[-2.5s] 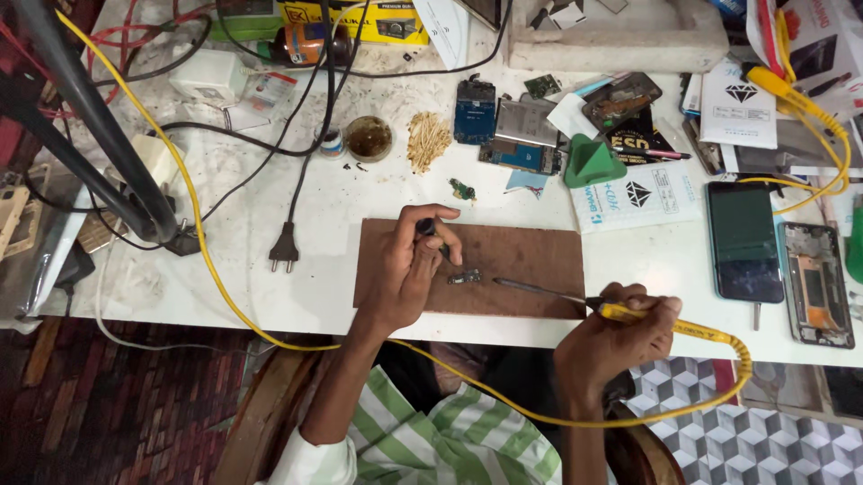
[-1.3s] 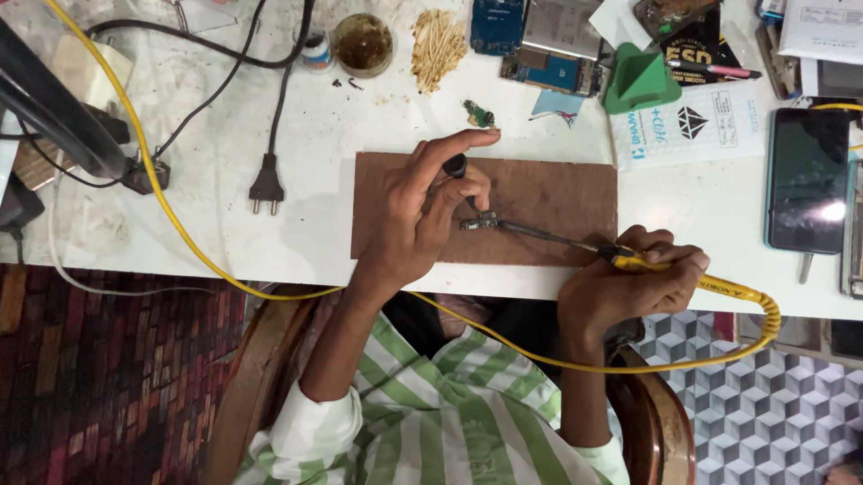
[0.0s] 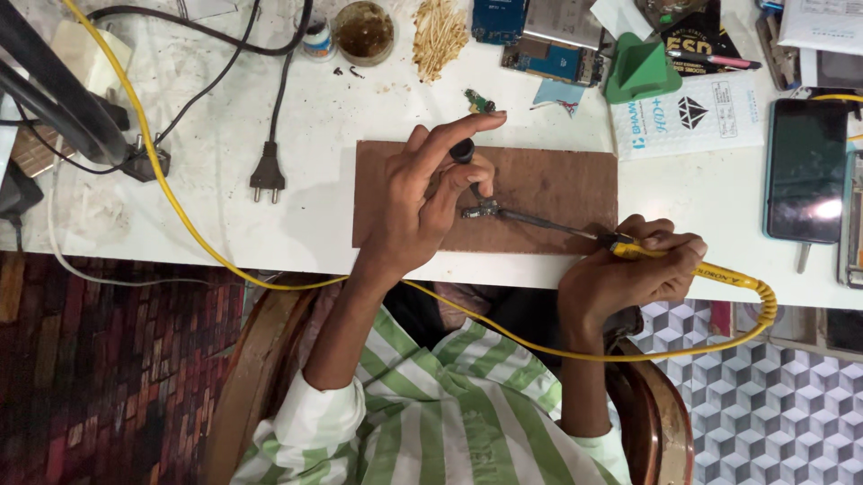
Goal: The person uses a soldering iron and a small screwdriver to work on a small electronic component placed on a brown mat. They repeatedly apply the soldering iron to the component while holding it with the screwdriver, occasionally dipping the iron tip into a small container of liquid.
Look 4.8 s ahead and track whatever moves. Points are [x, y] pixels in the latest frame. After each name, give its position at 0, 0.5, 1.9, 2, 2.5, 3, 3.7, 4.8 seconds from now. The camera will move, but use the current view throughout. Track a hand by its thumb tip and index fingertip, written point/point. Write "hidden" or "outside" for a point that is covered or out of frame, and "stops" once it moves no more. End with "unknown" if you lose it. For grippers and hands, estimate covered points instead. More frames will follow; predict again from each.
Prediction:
yellow soldering iron: [628, 249] [629, 250] [626, 249] [626, 248] [625, 248] [625, 247] [627, 247] [582, 233]
left hand: [476, 165]/[498, 120] [479, 166]/[498, 125] [483, 168]/[500, 128] [482, 166]/[499, 127] [481, 167]/[497, 126] [480, 166]/[495, 123] [481, 169]/[501, 122] [475, 156]/[488, 105]
right hand: [699, 245]/[655, 258] [699, 246]/[655, 253] [705, 251]/[652, 260] [704, 251]/[651, 259] [696, 245]/[650, 257] [699, 248]/[650, 256] [701, 248]/[647, 253] [613, 197]/[581, 226]

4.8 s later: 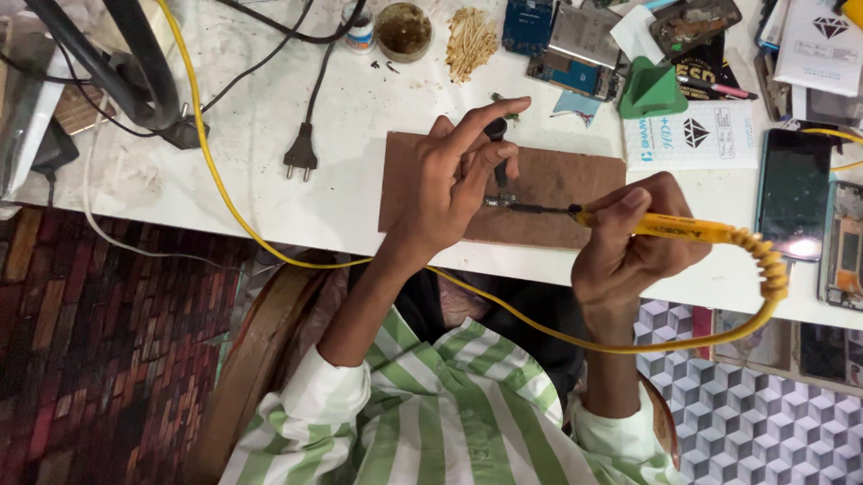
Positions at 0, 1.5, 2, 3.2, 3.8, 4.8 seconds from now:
yellow soldering iron: [600, 218] [603, 191] [619, 188] [616, 185] [710, 76] [487, 32]
small black screwdriver: [499, 151] [480, 157] [478, 155] [493, 162] [503, 161] [501, 159]
left hand: [503, 147]/[520, 102] [486, 146]/[506, 108] [489, 145]/[505, 111] [508, 157]/[532, 118] [501, 161]/[531, 116] [497, 168]/[528, 117]
right hand: [633, 183]/[597, 214] [594, 160]/[581, 191] [612, 152]/[588, 189] [594, 181]/[599, 177] [706, 69]/[694, 65] [489, 50]/[478, 27]

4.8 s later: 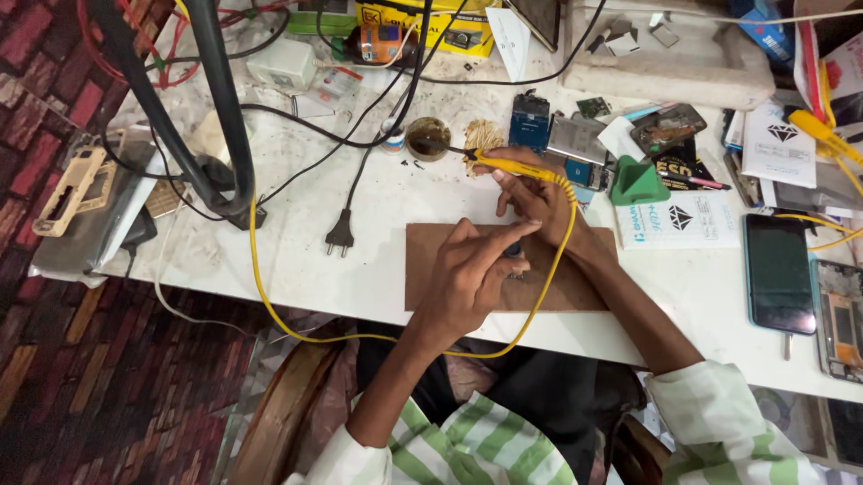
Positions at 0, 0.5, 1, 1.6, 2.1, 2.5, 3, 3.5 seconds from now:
yellow soldering iron: [496, 162] [653, 218] [640, 307] [630, 302] [634, 300] [633, 296] [623, 302] [621, 300]
small black screwdriver: [512, 255] [494, 248] [493, 246] [494, 248] [495, 247] [494, 249] [494, 250] [463, 241]
left hand: [509, 261]/[532, 223] [500, 243]/[516, 217] [499, 239]/[517, 211] [502, 237]/[520, 213] [502, 242]/[521, 215] [501, 244]/[518, 215] [506, 243]/[519, 220] [446, 300]/[476, 280]
right hand: [498, 174]/[489, 158] [675, 219]/[652, 208] [688, 304]/[654, 306] [677, 299]/[640, 304] [681, 298]/[644, 304] [683, 294]/[643, 298] [666, 297]/[632, 304] [663, 292]/[630, 301]

